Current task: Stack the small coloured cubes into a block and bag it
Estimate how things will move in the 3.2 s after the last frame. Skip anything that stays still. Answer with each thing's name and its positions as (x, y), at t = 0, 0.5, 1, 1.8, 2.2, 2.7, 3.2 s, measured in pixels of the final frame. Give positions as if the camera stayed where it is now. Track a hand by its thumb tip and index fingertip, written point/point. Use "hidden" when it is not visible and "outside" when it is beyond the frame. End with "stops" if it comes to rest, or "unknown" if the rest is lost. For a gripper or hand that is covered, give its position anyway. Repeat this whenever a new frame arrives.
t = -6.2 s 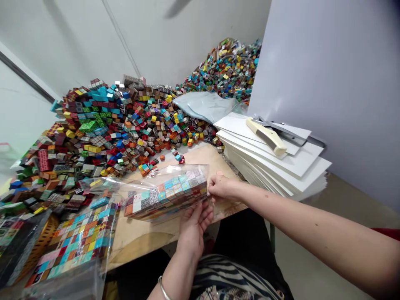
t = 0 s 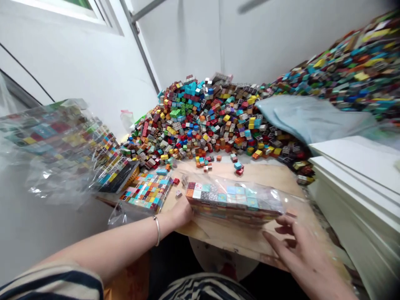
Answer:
left hand: (204, 187)/(204, 184) (191, 208)/(184, 184) (204, 213)/(203, 197) (202, 204)/(202, 190) (205, 211)/(205, 197) (206, 216)/(202, 191) (202, 218)/(201, 196)
right hand: (267, 229)/(272, 219) (259, 216)/(254, 203) (253, 221)/(253, 218) (248, 206)/(251, 190) (247, 211)/(253, 193) (246, 217)/(250, 198) (251, 222)/(256, 205)

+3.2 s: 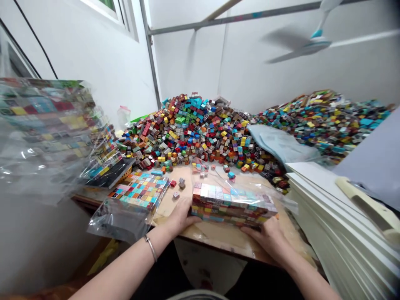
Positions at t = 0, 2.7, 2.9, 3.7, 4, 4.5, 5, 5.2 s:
block of coloured cubes: (233, 205) (212, 223) (219, 221) (227, 207) (228, 206) (223, 206) (224, 203) (225, 203)
clear plastic bag: (238, 197) (209, 221) (216, 219) (227, 203) stops
right hand: (244, 224)/(248, 209) (238, 258)/(231, 252) (244, 250)/(242, 255) (250, 222)/(251, 218) (253, 229)/(252, 213) (264, 236)/(258, 242) (262, 243)/(255, 244) (261, 243)/(263, 256)

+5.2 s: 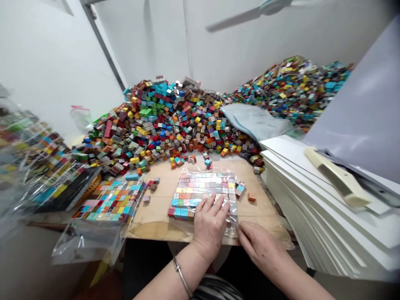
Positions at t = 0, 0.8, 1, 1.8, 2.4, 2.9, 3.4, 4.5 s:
block of coloured cubes: (201, 196) (201, 199) (200, 201) (196, 196) (197, 199) (200, 201) (194, 201) (194, 201)
clear plastic bag: (205, 198) (205, 203) (204, 205) (202, 202) (203, 202) (205, 208) (201, 210) (195, 211)
left hand: (228, 213)/(230, 203) (171, 217)/(174, 212) (170, 218)/(172, 215) (168, 228)/(168, 236) (168, 222)/(173, 224) (177, 233)/(179, 251) (173, 233)/(170, 252) (208, 277)/(210, 276)
right hand: (238, 229)/(241, 240) (234, 237)/(243, 245) (233, 230)/(244, 221) (178, 214)/(170, 201) (175, 212)/(170, 200) (178, 206)/(175, 193) (201, 253)/(194, 243) (237, 225)/(240, 212)

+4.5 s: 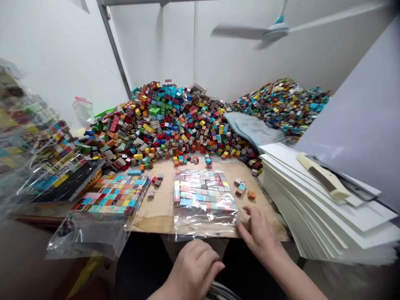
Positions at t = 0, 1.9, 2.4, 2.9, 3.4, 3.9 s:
left hand: (219, 263)/(220, 263) (208, 220)/(211, 202) (190, 221)/(190, 206) (190, 220)/(194, 210) stops

